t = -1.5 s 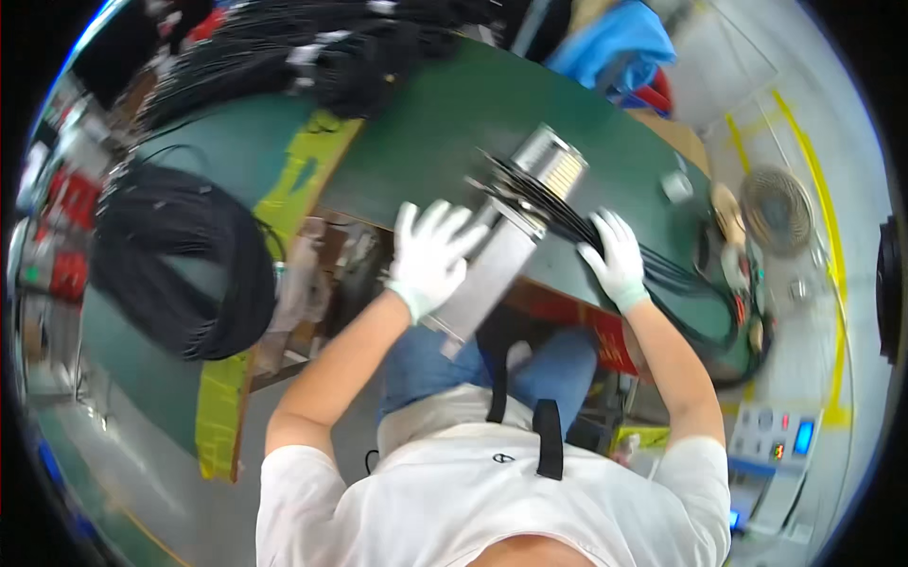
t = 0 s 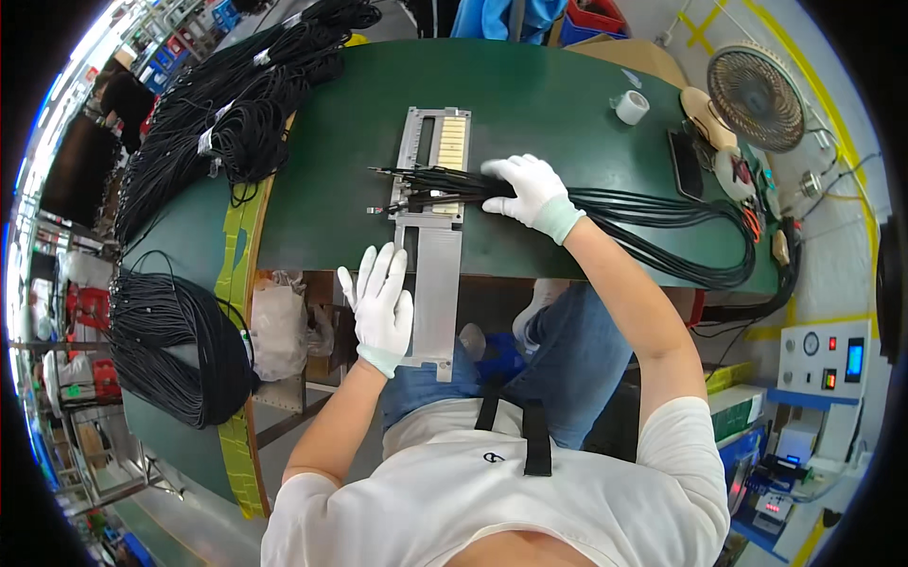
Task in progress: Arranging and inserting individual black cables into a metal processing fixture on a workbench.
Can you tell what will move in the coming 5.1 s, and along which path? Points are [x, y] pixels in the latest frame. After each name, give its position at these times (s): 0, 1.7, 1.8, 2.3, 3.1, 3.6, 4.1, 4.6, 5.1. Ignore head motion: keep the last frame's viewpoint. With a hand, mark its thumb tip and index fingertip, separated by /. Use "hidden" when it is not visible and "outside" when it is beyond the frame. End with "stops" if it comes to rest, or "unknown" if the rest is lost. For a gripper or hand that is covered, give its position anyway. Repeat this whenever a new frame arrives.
bundle of black cables: [610, 213] [574, 196] [576, 196] [590, 202] [614, 211] [598, 202] [588, 200] [601, 205] [597, 204]
left hand: [401, 295]/[401, 252] [416, 220]/[409, 220] [417, 222]/[410, 221] [398, 212]/[395, 205] [461, 241]/[462, 219] [419, 197]/[411, 197] [439, 222]/[429, 222] [418, 210]/[412, 209] [397, 197]/[399, 191]
right hand: [485, 200]/[492, 165] [446, 223]/[441, 200] [436, 228]/[433, 207] [485, 219]/[488, 212] [492, 189]/[499, 176] [485, 197]/[485, 187] [448, 228]/[457, 214] [487, 211]/[490, 196] [484, 206]/[484, 199]

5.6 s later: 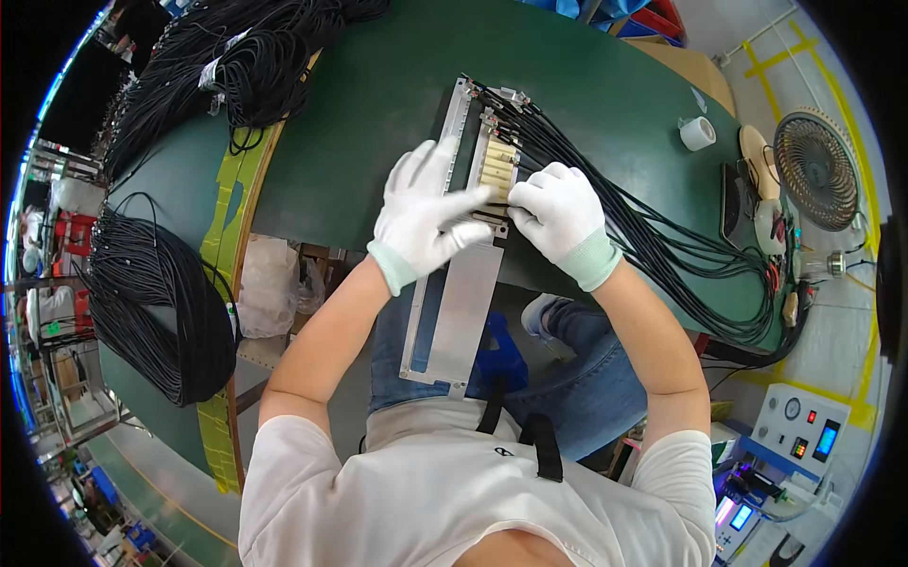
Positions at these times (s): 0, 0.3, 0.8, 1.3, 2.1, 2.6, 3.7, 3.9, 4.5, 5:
bundle of black cables: [645, 238] [656, 242] [648, 239] [649, 244] [645, 233] [633, 227] [651, 236] [651, 239] [670, 251] [670, 252]
left hand: [480, 221]/[481, 193] [487, 223]/[489, 202] [446, 178]/[443, 173] [438, 171]/[442, 167] [463, 174]/[456, 168] [459, 182]/[446, 184] [433, 157]/[437, 156] [439, 160]/[443, 159] [488, 226]/[497, 209] [463, 184]/[457, 175]
right hand: [513, 209]/[521, 204] [542, 183]/[551, 172] [522, 201]/[517, 188] [523, 200]/[524, 193] [525, 193]/[531, 180] [480, 200]/[485, 181] [537, 187]/[538, 184] [532, 193]/[536, 191] [571, 160]/[576, 147] [561, 179]/[567, 172]

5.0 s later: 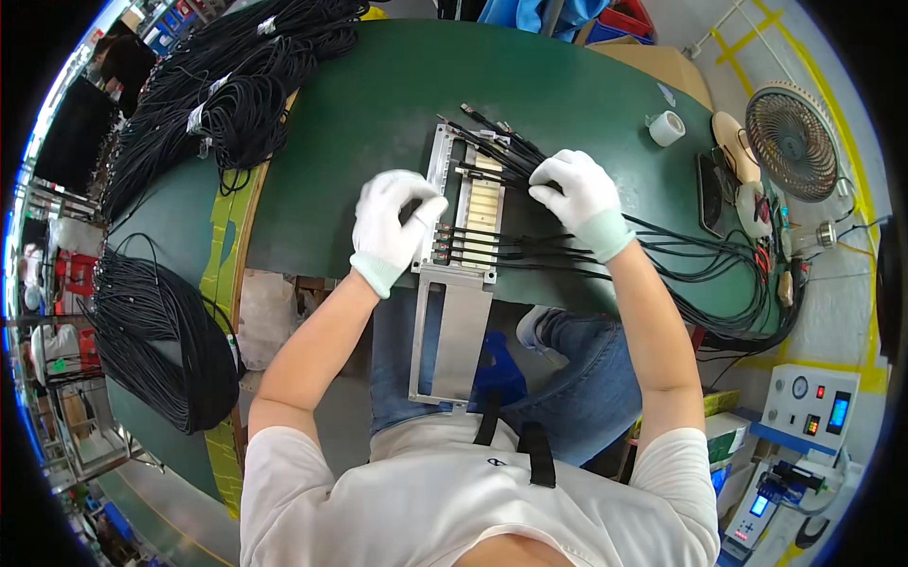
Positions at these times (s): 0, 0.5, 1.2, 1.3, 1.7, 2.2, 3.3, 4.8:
bundle of black cables: [650, 249] [622, 244] [630, 247] stops
left hand: [440, 206]/[434, 198] [456, 221]/[447, 214] [426, 193]/[420, 195] [427, 193]/[424, 193] [437, 200]/[437, 196] [474, 230]/[473, 212] [430, 189]/[431, 181] [438, 191]/[429, 193]
right hand: [535, 191]/[541, 184] [469, 240]/[476, 221] [509, 218]/[514, 210] [514, 219]/[517, 213] [513, 227]/[517, 223] [527, 194]/[534, 185] [515, 212]/[517, 205] [505, 208]/[505, 197]

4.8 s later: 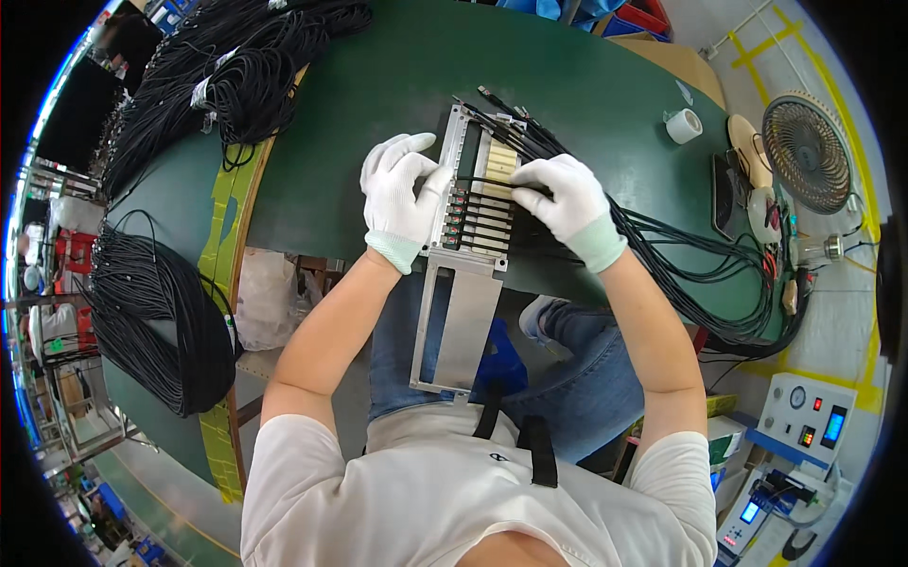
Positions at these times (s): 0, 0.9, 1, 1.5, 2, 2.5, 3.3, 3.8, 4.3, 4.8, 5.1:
bundle of black cables: [645, 244] [649, 241] [654, 245] [665, 245] [657, 243] [656, 244] [653, 243] [660, 248] [651, 239] stops
left hand: [449, 174]/[439, 175] [491, 211]/[493, 185] [491, 208]/[496, 187] [446, 157]/[439, 152] [441, 161]/[439, 155] [440, 159]/[444, 153] [442, 159]/[449, 153] [497, 204]/[501, 178] [471, 164]/[462, 162] [448, 152]/[441, 152] [444, 148]/[444, 144]
right hand: [517, 195]/[517, 183] [529, 177]/[538, 168] [536, 167]/[547, 158] [547, 174]/[548, 166] [527, 186]/[528, 180] [542, 184]/[546, 182] [541, 185]/[543, 186] [536, 168]/[547, 160] [499, 181]/[504, 163] [523, 171]/[523, 161] [530, 167]/[529, 161]

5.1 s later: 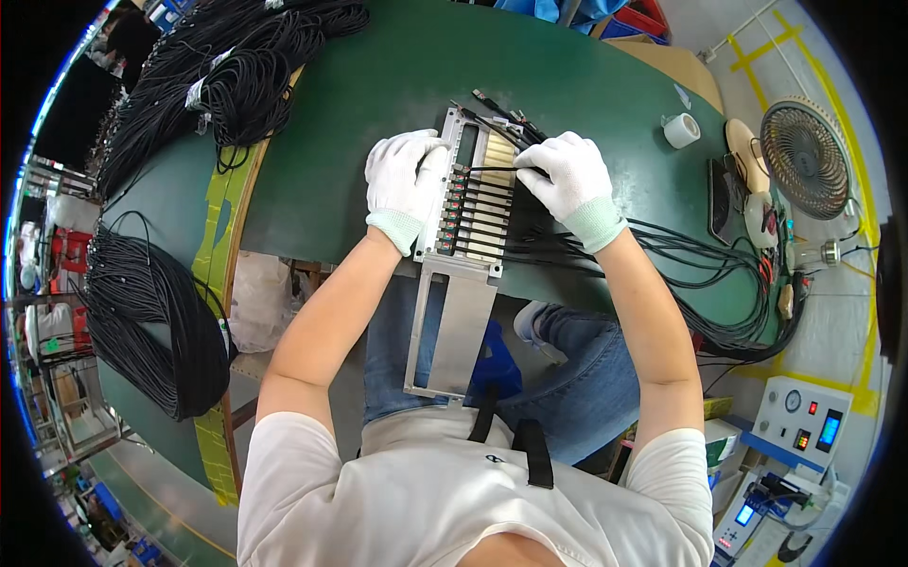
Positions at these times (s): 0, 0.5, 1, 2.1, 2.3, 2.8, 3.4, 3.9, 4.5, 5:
bundle of black cables: [645, 247] [646, 248] [647, 248] [669, 255] [654, 246] [647, 247] [652, 251] [653, 249] [646, 246] [653, 252]
left hand: [439, 152]/[438, 148] [436, 149]/[441, 149] [440, 153]/[442, 152] [455, 149]/[446, 144] [468, 162]/[459, 160] [447, 151]/[437, 155] [439, 146]/[438, 142] [485, 187]/[489, 162] [478, 160]/[471, 156] [447, 140]/[444, 140]
right hand: [525, 172]/[525, 165] [517, 161]/[518, 156] [517, 161]/[520, 156] [540, 159]/[544, 150] [504, 176]/[509, 151] [514, 167]/[519, 157] [525, 163]/[525, 161] [526, 154]/[541, 150] [493, 170]/[500, 153] [526, 159]/[530, 155]

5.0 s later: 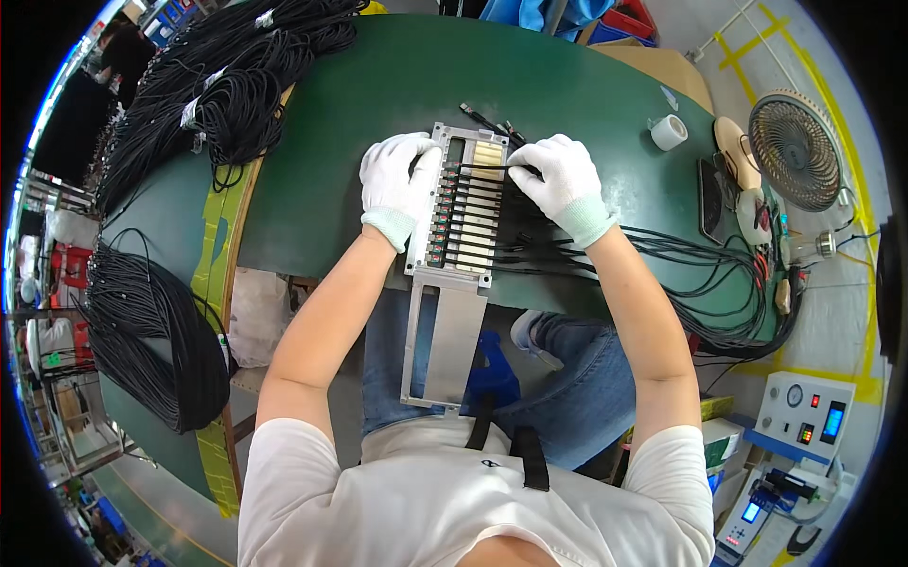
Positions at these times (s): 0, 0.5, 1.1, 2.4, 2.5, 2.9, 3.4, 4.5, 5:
left hand: [435, 154]/[432, 154] [430, 153]/[431, 152] [480, 194]/[481, 169] [437, 150]/[427, 150] [436, 147]/[427, 146] [429, 144]/[429, 143] [481, 184]/[482, 159] [436, 139]/[430, 143] [429, 135]/[429, 133]
right hand: [513, 170]/[516, 166] [512, 170]/[516, 169] [517, 159]/[529, 148] [509, 167]/[513, 161] [512, 166]/[517, 162] [519, 162]/[525, 159] [527, 153]/[540, 146] [509, 159]/[515, 152] [532, 151]/[529, 147]

